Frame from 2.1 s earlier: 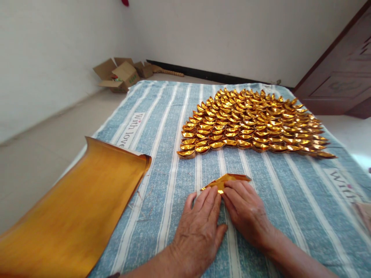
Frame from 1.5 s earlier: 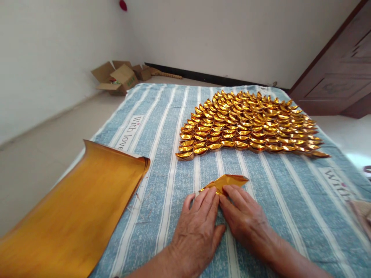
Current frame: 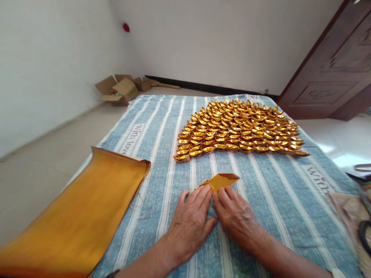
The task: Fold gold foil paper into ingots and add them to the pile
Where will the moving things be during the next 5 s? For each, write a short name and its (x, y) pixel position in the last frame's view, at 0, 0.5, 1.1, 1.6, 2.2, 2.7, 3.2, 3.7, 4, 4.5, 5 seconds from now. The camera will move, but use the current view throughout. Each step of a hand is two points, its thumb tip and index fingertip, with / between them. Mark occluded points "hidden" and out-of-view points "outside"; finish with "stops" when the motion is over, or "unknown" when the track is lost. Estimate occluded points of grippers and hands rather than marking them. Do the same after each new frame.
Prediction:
small folded gold foil piece: (217, 183) (219, 183) (217, 182) (218, 184) (217, 183) (217, 184) (218, 184) (215, 194) stops
left hand: (216, 216)/(214, 194) (207, 212)/(205, 193) (200, 202)/(199, 193) (209, 197)/(214, 193) (211, 194)/(214, 193) (210, 189)/(211, 190) (207, 185)/(211, 182) (208, 196)/(209, 199) (211, 196)/(211, 202) (210, 192)/(206, 200) (209, 191)/(206, 200)
right hand: (218, 204)/(214, 199) (218, 202)/(216, 206) (216, 201)/(215, 205) (229, 188)/(225, 190) (228, 179)/(225, 185) (227, 179)/(228, 179) (229, 183)/(229, 185) (226, 195)/(226, 201) (226, 193)/(225, 200) (224, 194)/(225, 198) (225, 195)/(222, 198)

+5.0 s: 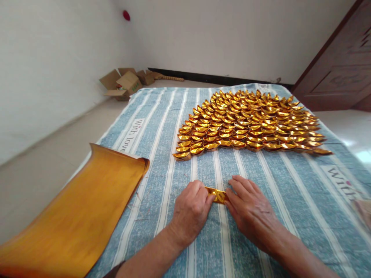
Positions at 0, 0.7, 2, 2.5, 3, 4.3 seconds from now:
left hand: (211, 193)/(207, 202) (211, 192)/(207, 200) (210, 194)/(209, 197) (204, 194)/(204, 198) (203, 206)/(210, 206) (206, 197)/(211, 200)

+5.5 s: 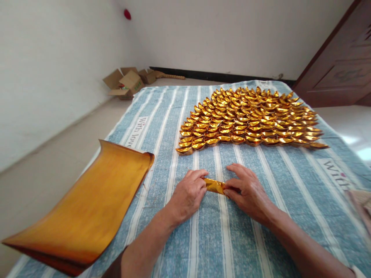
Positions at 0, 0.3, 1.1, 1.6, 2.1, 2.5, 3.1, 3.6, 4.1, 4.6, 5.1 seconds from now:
small folded gold foil piece: (215, 186) (216, 186) (219, 185) (220, 186) (221, 186) (221, 186) (219, 186) (218, 189) (221, 190) (218, 193) (219, 196)
left hand: (205, 186)/(208, 191) (205, 186)/(208, 188) (227, 223)/(225, 189) unknown
right hand: (227, 187)/(224, 189) (227, 187)/(223, 188) (227, 189)/(226, 190) (227, 189)/(225, 188) (227, 190)/(225, 188) (227, 190)/(225, 187) (227, 189)/(223, 182) (228, 189)/(225, 189) (235, 184)/(230, 189) (231, 186)/(225, 191) (224, 198)/(222, 196)

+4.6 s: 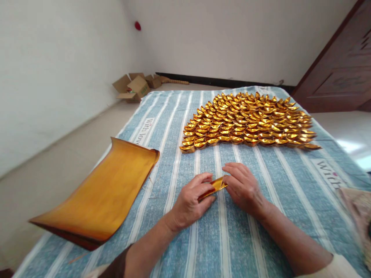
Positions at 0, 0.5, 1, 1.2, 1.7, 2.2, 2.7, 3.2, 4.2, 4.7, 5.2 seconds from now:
small folded gold foil piece: (216, 186) (217, 189) (213, 190) (213, 190) (211, 191) (211, 191) (211, 191) (213, 191) (213, 193) (214, 200) (216, 202)
left hand: (212, 197)/(219, 190) (210, 197)/(218, 192) (209, 199)/(214, 184) (206, 198)/(207, 188) (205, 193)/(206, 196) (206, 192)/(208, 195) (204, 191)/(207, 194) (203, 192)/(206, 191) (203, 187)/(207, 188) (210, 197)/(214, 194) (212, 198)/(215, 195)
right hand: (228, 180)/(223, 184) (222, 192)/(220, 190) (221, 192)/(217, 194) (219, 194)/(218, 196) (218, 191)/(218, 197) (219, 190)/(217, 195) (219, 190)/(217, 196) (223, 192)/(219, 195) (223, 190)/(227, 195) (219, 200)/(220, 203) (230, 212)/(220, 208)

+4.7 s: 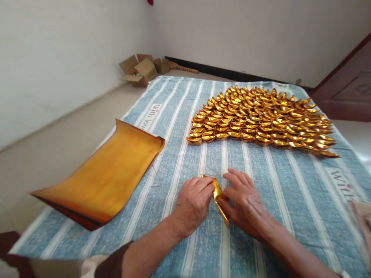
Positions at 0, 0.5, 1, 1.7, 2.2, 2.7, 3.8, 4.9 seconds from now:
small folded gold foil piece: (217, 195) (219, 198) (220, 198) (219, 198) (219, 193) (219, 191) (217, 183) (217, 182)
left hand: (214, 192)/(217, 189) (216, 194)/(219, 191) (218, 198)/(221, 192) (218, 198)/(221, 191) (218, 193)/(221, 184) (217, 194)/(222, 184) (217, 200)/(222, 195) (219, 197)/(222, 198)
right hand: (222, 196)/(223, 199) (232, 209)/(222, 204) (230, 208)/(223, 205) (229, 209)/(221, 205) (228, 206)/(224, 205) (224, 205)/(222, 205) (224, 197)/(218, 200) (223, 194)/(220, 199)

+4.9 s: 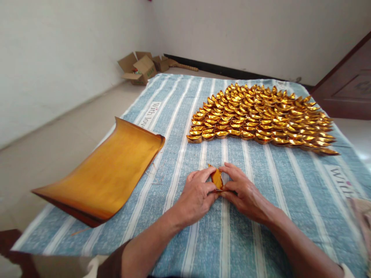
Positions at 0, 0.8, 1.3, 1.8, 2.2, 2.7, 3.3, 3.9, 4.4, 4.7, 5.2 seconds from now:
small folded gold foil piece: (217, 180) (217, 180) (217, 181) (217, 181) (217, 181) (216, 182) (216, 180) (217, 178) (220, 180) (221, 179) (220, 172)
left hand: (219, 194)/(222, 195) (218, 193)/(213, 196) (217, 193)/(218, 188) (219, 193)/(219, 187) (216, 191)/(220, 185) (212, 184)/(220, 183) (211, 184)/(221, 181) (212, 175)/(216, 169) (220, 173)/(219, 178) (221, 176)/(221, 177) (218, 173)/(221, 173)
right hand: (223, 191)/(220, 196) (221, 188)/(220, 192) (221, 187)/(221, 193) (220, 187)/(221, 191) (220, 187)/(222, 192) (219, 186)/(222, 192) (217, 188)/(216, 191) (220, 184)/(217, 190) (219, 197)/(216, 199) (221, 196)/(218, 197) (225, 179)/(225, 187)

